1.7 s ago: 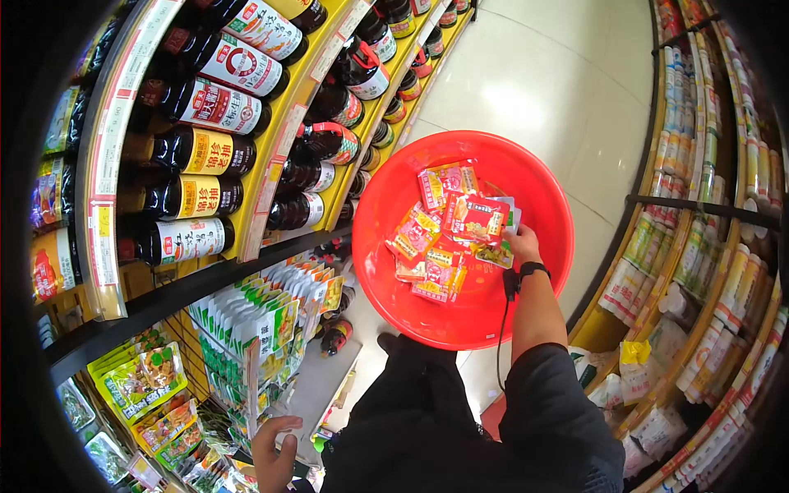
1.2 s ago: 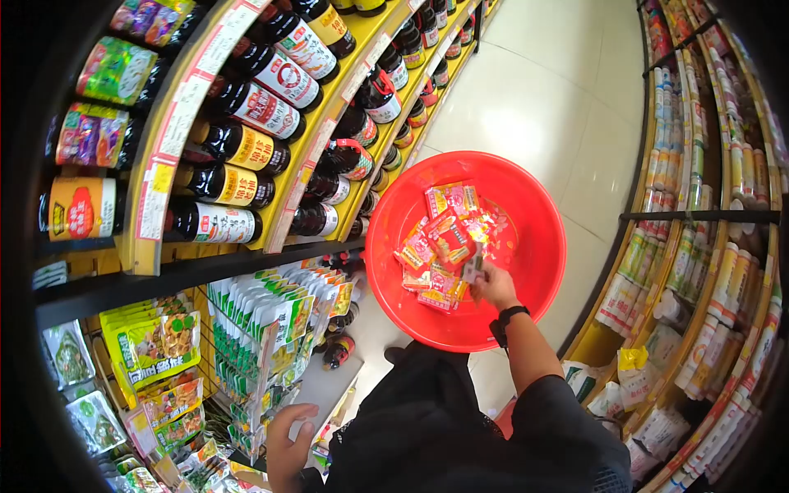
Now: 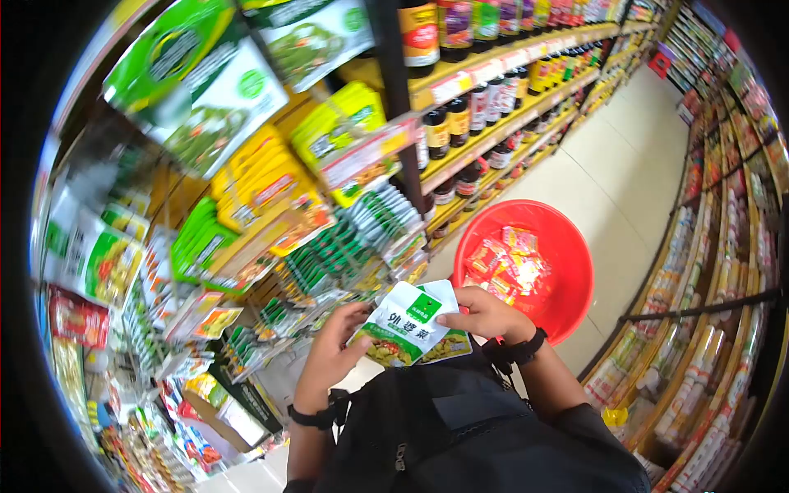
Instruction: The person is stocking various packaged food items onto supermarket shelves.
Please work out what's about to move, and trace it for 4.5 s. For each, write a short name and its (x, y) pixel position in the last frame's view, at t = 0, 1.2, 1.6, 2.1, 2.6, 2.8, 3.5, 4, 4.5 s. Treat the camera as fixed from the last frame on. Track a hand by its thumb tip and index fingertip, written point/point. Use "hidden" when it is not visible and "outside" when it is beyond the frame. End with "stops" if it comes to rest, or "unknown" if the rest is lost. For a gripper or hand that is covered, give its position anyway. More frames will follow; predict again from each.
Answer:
white and green pickled vegetable pouch: (444, 330) (216, 378) (110, 389) (79, 393) (79, 394) (75, 369) (72, 360) stops
white and green pickled vegetable pouch: (403, 324) (296, 343) (289, 355) (276, 369) (272, 374) (271, 378) (253, 392) (252, 400) (98, 356)
left hand: (371, 338)/(367, 311) (281, 361)/(285, 347) (280, 372)/(284, 357) (270, 384)/(274, 371) (265, 390)/(269, 377) (263, 392)/(268, 380) (245, 408)/(247, 393) (246, 416)/(244, 395) (241, 421)/(241, 412)
right hand: (441, 321)/(430, 310) (298, 361)/(266, 283) (175, 357)/(127, 303) (90, 337)/(58, 275) (86, 339)/(57, 280) (89, 314)/(63, 257) (222, 430)/(187, 403) (255, 411)/(249, 396) (89, 360)/(86, 295)

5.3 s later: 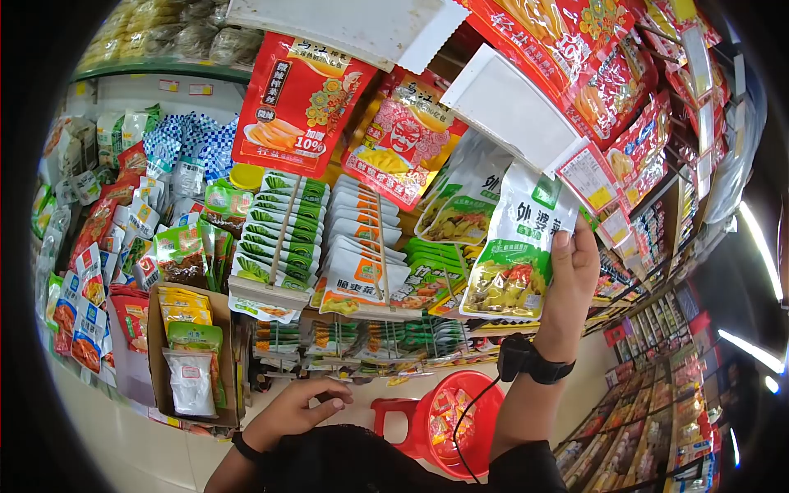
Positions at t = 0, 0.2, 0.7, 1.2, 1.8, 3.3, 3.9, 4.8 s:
white and green pickled vegetable pouch: (520, 244) (513, 238) (487, 214) stops
red and yellow mustard tuber packet: hidden hidden hidden hidden (440, 429) (432, 429) (479, 396) (480, 383)
left hand: (339, 405)/(349, 395) (339, 404)/(348, 396) (343, 407)/(350, 400) (385, 409)/(391, 402) (459, 403)/(458, 399) (473, 396)/(471, 394) (490, 398)/(487, 392) (476, 401)/(462, 400)
right hand: (563, 229)/(559, 206) (552, 222)/(561, 198) (523, 277)/(543, 240) (472, 410)/(473, 403) (446, 441)/(443, 440) (436, 429)/(433, 430) (489, 401)/(483, 395) (494, 390)/(488, 382)

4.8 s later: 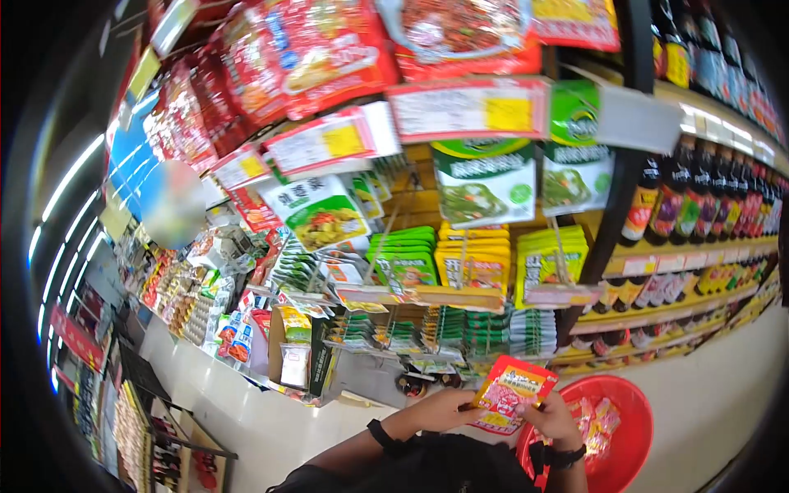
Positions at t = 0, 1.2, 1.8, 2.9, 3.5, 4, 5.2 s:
red and yellow mustard tuber packet: (512, 394) (335, 331) (275, 284) (254, 228) (267, 205) (285, 189) (300, 203)
white flip-up price label holder: hidden (231, 177) (231, 177) (228, 177) (247, 163) (247, 163) hidden
left hand: (484, 415)/(480, 410) (306, 352)/(317, 345) (247, 317)/(256, 303) (234, 257)/(246, 246) (240, 281)/(228, 252) (242, 299)/(234, 274) (359, 378)/(367, 373)
right hand: (517, 408)/(514, 394) (284, 342)/(300, 327) (215, 269)/(204, 218) (234, 257)/(217, 217) (255, 225)/(245, 193) (273, 206)/(273, 174) (478, 389)/(483, 364)

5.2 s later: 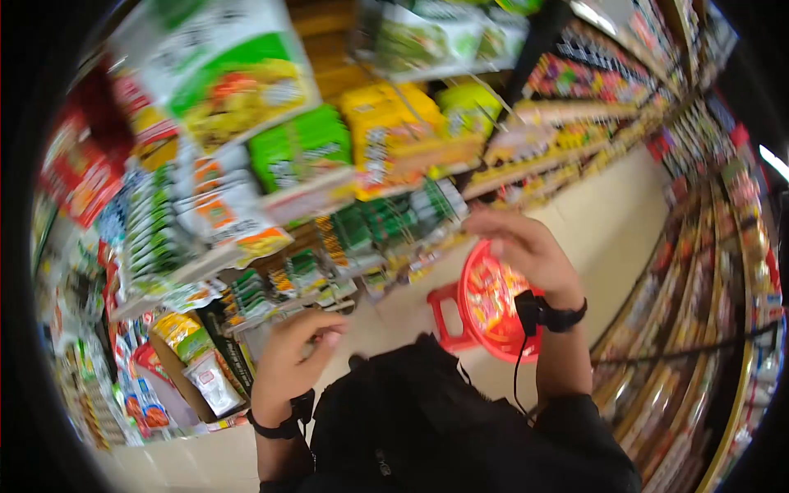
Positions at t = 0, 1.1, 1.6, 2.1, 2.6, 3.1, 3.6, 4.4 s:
red and yellow mustard tuber packet: hidden (483, 311) (483, 311) (485, 308) (489, 315) (510, 261) (482, 252) (396, 275)
left hand: (336, 337)/(341, 322) (463, 275)/(461, 272) (462, 274)/(462, 272) (475, 272)/(474, 270) (480, 277)/(478, 272) (486, 280)/(483, 271) (485, 281)/(472, 271) (379, 306)/(373, 287)
right hand: (493, 253)/(478, 227) (491, 319)/(493, 319) (490, 317)/(488, 320) (490, 301)/(487, 306) (498, 316)/(496, 316) (522, 261)/(515, 261) (495, 249)/(478, 246) (422, 278)/(406, 265)

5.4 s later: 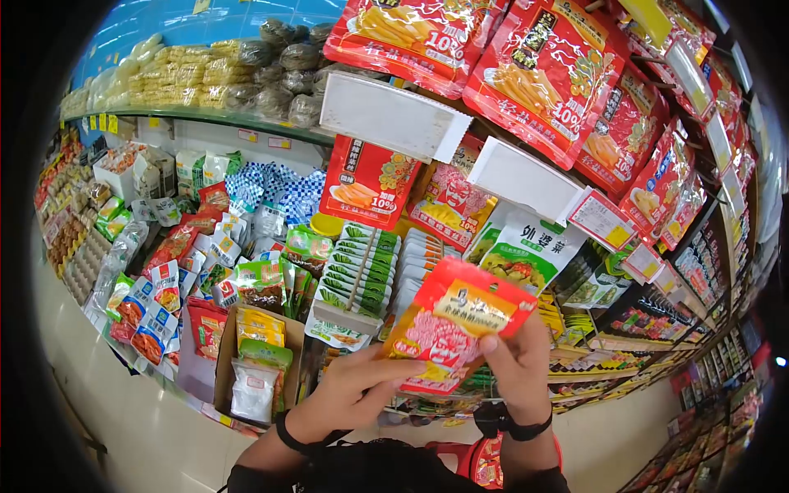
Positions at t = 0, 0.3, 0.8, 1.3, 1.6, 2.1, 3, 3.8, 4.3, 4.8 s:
red and yellow mustard tuber packet: (456, 327) (452, 307) (483, 253) (464, 243) (453, 216) (444, 205) (490, 227) stops
white flip-up price label holder: (525, 180) (534, 177) (540, 170) (527, 176) stops
left hand: (398, 380)/(417, 362) (402, 362)/(422, 349) (436, 319)/(452, 297) (438, 307)/(450, 273) (404, 313)/(409, 289) (404, 334)/(400, 320) (457, 406)/(465, 398) (536, 429)/(538, 426) stops
right hand: (484, 340)/(493, 295) (514, 282)/(552, 208) (527, 274)/(560, 205) (492, 271)/(501, 213) (485, 248)/(485, 193) (476, 226)/(478, 178) (560, 392)/(552, 366) (490, 489)/(489, 489) (491, 477)/(489, 479) (479, 476)/(475, 478)

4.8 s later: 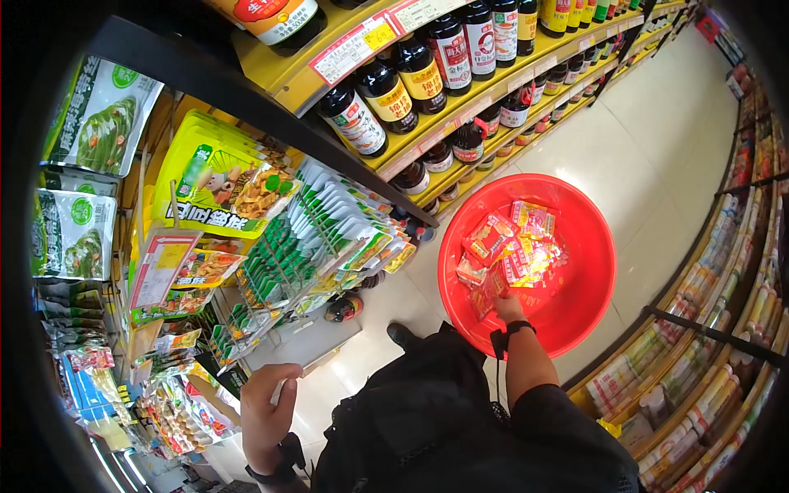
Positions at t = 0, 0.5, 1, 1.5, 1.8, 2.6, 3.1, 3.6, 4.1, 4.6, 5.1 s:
red and yellow mustard tuber packet: (489, 291) (483, 275) (315, 356) (214, 410) (155, 433) (100, 404) (92, 403) (97, 417) (88, 387) (87, 378) (85, 379)
left hand: (292, 382)/(295, 372) (315, 385)/(317, 373) (324, 405)/(323, 382) (245, 431)/(244, 411) (186, 447)/(175, 429) (126, 419)/(112, 403) (116, 413)/(102, 399) (112, 406)/(99, 394) (128, 407)/(118, 402) (135, 409)/(128, 404) (138, 418)/(132, 416)
right hand: (493, 296)/(494, 296) (504, 271)/(498, 273) (340, 361)/(323, 344) (219, 428)/(212, 403) (157, 444)/(150, 423) unknown

